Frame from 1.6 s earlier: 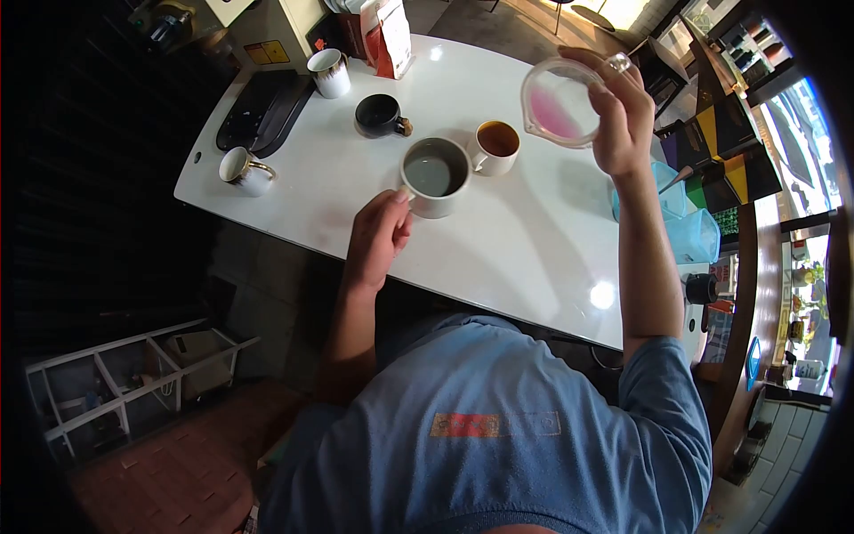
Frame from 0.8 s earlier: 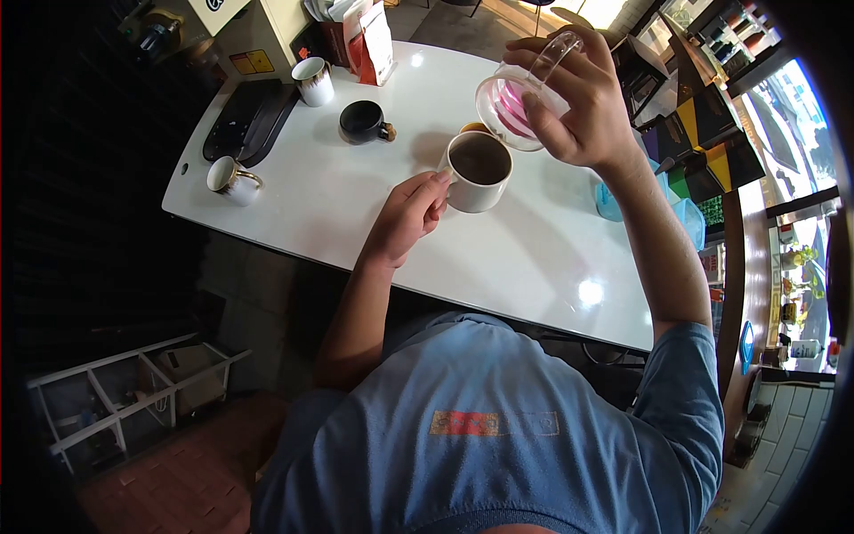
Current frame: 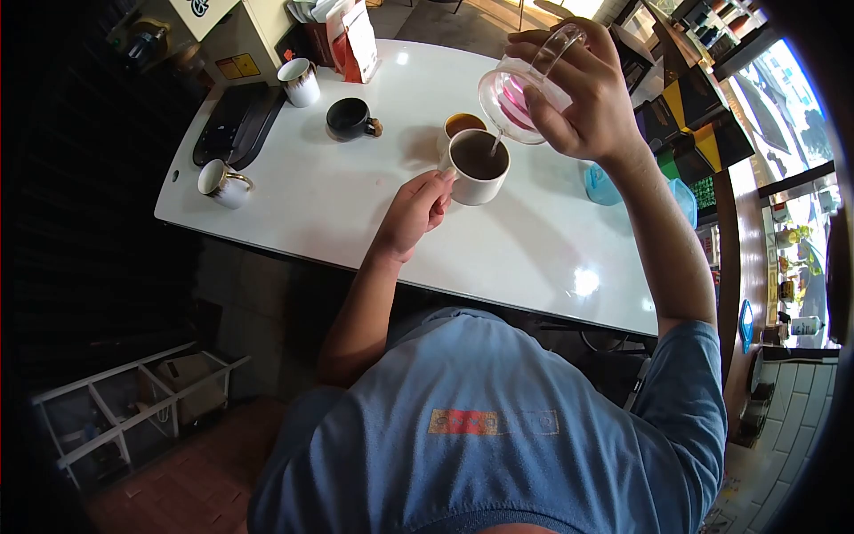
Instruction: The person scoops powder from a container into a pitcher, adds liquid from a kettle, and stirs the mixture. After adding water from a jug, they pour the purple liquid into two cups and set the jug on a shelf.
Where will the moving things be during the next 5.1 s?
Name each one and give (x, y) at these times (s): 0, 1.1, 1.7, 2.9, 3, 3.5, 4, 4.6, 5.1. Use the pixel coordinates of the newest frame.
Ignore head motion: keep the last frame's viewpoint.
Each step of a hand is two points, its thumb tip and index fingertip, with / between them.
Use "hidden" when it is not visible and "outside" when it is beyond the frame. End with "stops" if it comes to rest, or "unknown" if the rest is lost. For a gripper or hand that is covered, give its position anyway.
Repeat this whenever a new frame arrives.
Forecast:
large white mug with grey interior: (476, 166) (505, 179) (519, 180) (500, 171) (499, 170) (501, 171) (500, 169) (497, 166) (428, 175)
clear glass pitcher: (526, 97) (551, 127) hidden hidden (541, 112) (539, 107) (539, 102) (536, 105) (503, 97)
left hand: (447, 168)/(438, 197) (481, 176)/(469, 204) (497, 176)/(486, 202) (477, 169)/(468, 194) (476, 170)/(467, 195) (477, 172)/(471, 193) (477, 170)/(473, 189) (472, 167)/(462, 191) (404, 186)/(398, 212)
right hand: (533, 85)/(517, 55) (556, 120)/(541, 86) unknown

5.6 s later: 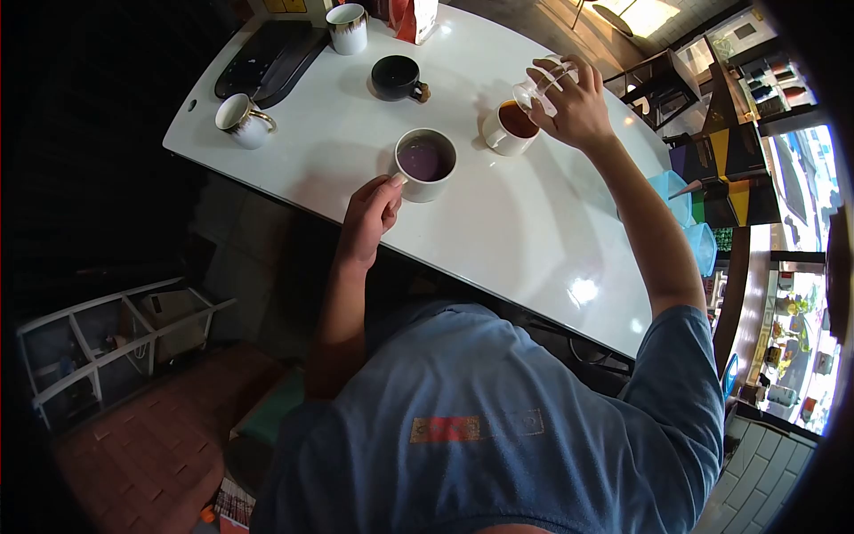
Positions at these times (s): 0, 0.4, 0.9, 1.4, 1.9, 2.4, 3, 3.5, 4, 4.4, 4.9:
large white mug with grey interior: (424, 164) (429, 161) (440, 161) (445, 161) (449, 161) (449, 148) (449, 125) (457, 119) stops
clear glass pitcher: (544, 84) (549, 78) (548, 71) (554, 69) (575, 84) (609, 210) (618, 254) (626, 252) stops
left hand: (396, 175)/(382, 205) (401, 171)/(389, 200) (413, 169)/(399, 196) (418, 169)/(401, 194) (422, 170)/(411, 191) (432, 161)/(426, 182) (433, 134)/(430, 152) (447, 128)/(443, 148) (445, 129)/(447, 137) (456, 224)/(426, 202) (358, 477)/(335, 483)
right hand: (536, 96)/(534, 72) (542, 91)/(534, 65) (539, 88)/(525, 60) (545, 85)/(535, 57) (573, 81)/(574, 50) (639, 209)/(630, 201) (649, 261)/(639, 252) (657, 259)/(645, 252) (650, 283)/(640, 275) (618, 268)/(604, 284) (479, 335)/(478, 343)

